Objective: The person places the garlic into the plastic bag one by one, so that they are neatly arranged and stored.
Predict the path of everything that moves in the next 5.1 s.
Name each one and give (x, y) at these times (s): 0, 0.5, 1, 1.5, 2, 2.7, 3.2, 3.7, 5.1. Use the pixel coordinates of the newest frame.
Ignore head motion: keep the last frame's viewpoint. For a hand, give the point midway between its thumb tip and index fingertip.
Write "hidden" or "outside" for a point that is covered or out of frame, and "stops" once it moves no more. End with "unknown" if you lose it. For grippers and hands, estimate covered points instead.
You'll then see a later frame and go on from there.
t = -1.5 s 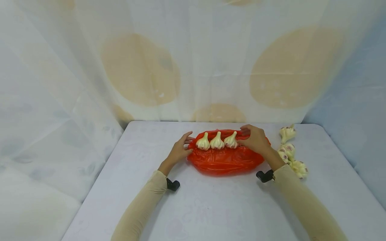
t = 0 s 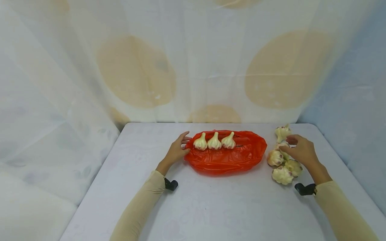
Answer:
white garlic bulb: (283, 148) (283, 148) (283, 148) (281, 145) (278, 144) (276, 142) (273, 140) (271, 139) hidden
purple-tinged garlic bulb: (282, 175) (282, 175) (282, 175) (282, 175) (280, 174) (276, 173) (273, 173) (270, 173) (268, 172)
right hand: (283, 143) (283, 146) (284, 147) (280, 144) (275, 142) (272, 141) stops

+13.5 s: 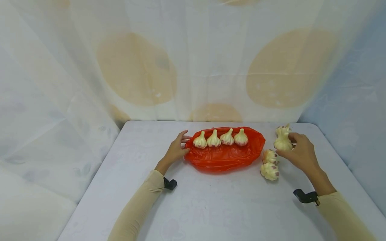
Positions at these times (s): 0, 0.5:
white garlic bulb: (283, 143) (254, 139)
right hand: (282, 143) (256, 139)

